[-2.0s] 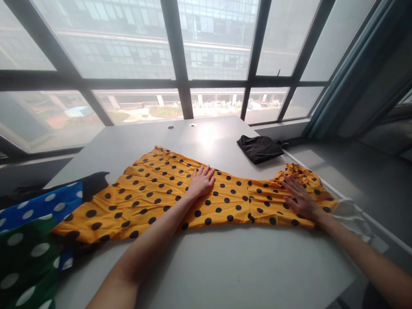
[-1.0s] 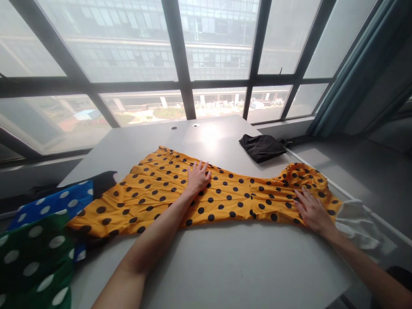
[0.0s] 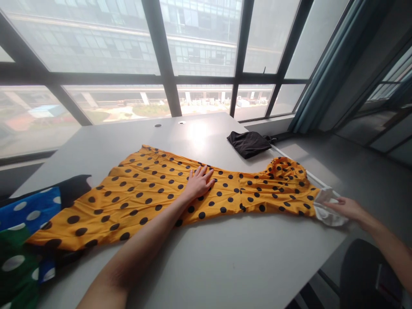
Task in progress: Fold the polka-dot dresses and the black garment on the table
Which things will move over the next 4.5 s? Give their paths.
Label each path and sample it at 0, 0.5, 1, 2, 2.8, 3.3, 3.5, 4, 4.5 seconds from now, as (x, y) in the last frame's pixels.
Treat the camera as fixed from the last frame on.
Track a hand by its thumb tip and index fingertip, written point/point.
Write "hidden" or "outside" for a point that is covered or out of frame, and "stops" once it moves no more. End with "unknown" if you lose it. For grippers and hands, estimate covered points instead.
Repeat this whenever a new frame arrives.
yellow dress with black polka dots: (193, 192) (190, 196) (183, 195) (171, 197) (174, 199) (168, 194) (165, 200) (168, 199) (170, 199)
left hand: (214, 180)/(213, 170) (214, 180)/(213, 171) (213, 166)/(214, 158) (139, 211)/(136, 201) (131, 211)/(123, 204) (105, 192)/(90, 182) (107, 202)/(74, 182) (151, 186)/(148, 177) (167, 193)/(166, 181)
right hand: (324, 201)/(333, 204) (325, 187)/(323, 179) (254, 129)/(255, 115) (187, 195)/(178, 172) (179, 177)/(180, 170) unknown

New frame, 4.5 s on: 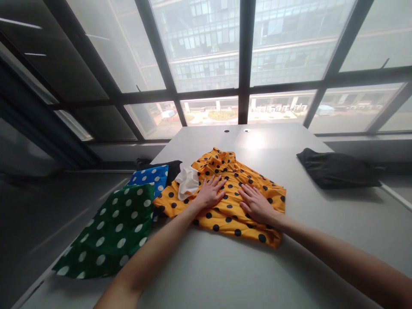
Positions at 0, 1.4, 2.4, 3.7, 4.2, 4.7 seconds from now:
yellow dress with black polka dots: (227, 197) (247, 225) (254, 228) stops
left hand: (225, 191)/(226, 180) (232, 202)/(235, 192) (231, 234)/(233, 233) (261, 220)/(262, 202) stops
right hand: (241, 203)/(237, 190) (277, 204)/(273, 190) (274, 231)/(273, 232) (288, 213)/(288, 199) (350, 226)/(341, 213) (350, 239)/(346, 229)

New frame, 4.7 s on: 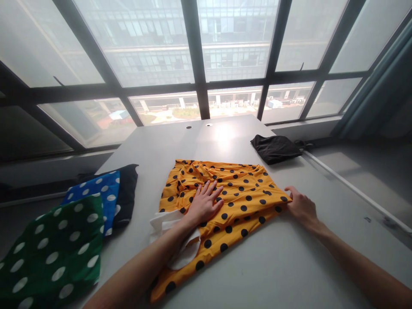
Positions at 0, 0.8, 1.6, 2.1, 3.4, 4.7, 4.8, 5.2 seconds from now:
right hand: (285, 197)/(283, 191) (258, 187)/(257, 176) (250, 163)/(258, 168) (284, 200)/(280, 193) (247, 178)/(252, 167) (268, 175)/(271, 176) (266, 175)/(270, 177) (264, 178)/(258, 177)

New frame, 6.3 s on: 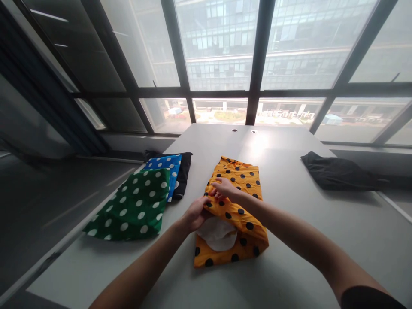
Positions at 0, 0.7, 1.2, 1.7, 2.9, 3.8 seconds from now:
yellow dress with black polka dots: (233, 211) (232, 209) (231, 211) (231, 211) (240, 215) (256, 209)
left hand: (213, 201)/(215, 197) (232, 194)/(233, 183) (235, 203)/(233, 187) (234, 202)/(233, 186) (240, 183)/(237, 173) (254, 197)/(249, 185)
right hand: (214, 185)/(213, 184) (228, 186)/(225, 177) (236, 188)/(235, 177) (257, 240)/(251, 212) (243, 189)/(239, 179) (265, 199)/(254, 188)

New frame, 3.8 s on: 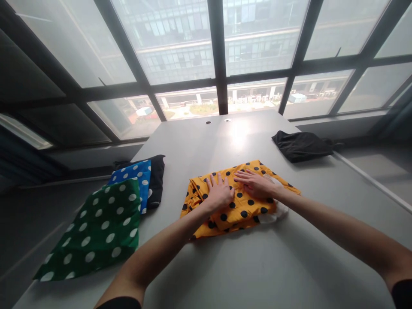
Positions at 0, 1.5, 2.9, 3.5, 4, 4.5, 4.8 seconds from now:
yellow dress with black polka dots: (236, 197) (236, 193) (236, 193) (232, 193) (229, 193) (225, 193) (217, 195)
left hand: (233, 186)/(227, 175) (227, 196)/(225, 182) (237, 190)/(236, 178) (253, 206)/(256, 189) (255, 215)/(263, 201) (237, 195)/(236, 182) (233, 180)/(238, 174)
right hand: (242, 185)/(232, 178) (247, 199)/(250, 183) (249, 184)/(246, 176) (267, 175)/(272, 182) (260, 179)/(259, 180) (251, 171)/(250, 168) (238, 171)/(237, 169)

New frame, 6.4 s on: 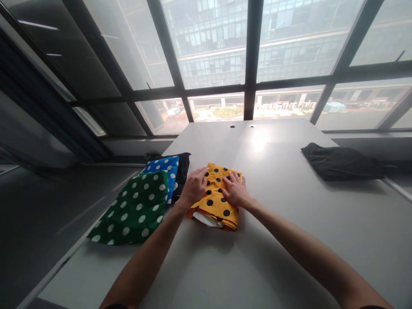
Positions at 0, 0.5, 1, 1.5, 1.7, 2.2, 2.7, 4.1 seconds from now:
yellow dress with black polka dots: (216, 197) (216, 199) (247, 204) (247, 203) (247, 203) (247, 203) (247, 203) (254, 205)
left hand: (206, 177)/(210, 168) (220, 187)/(219, 175) (248, 191)/(245, 176) (248, 201)/(250, 188) (249, 213)/(251, 196) (245, 185)/(243, 173) (247, 190)/(245, 178) (270, 236)/(279, 215)
right hand: (222, 188)/(222, 177) (224, 193)/(224, 180) (253, 196)/(252, 184) (250, 208)/(250, 192) (252, 207)/(251, 192) (251, 185)/(252, 174) (252, 189)/(251, 178) (269, 203)/(263, 196)

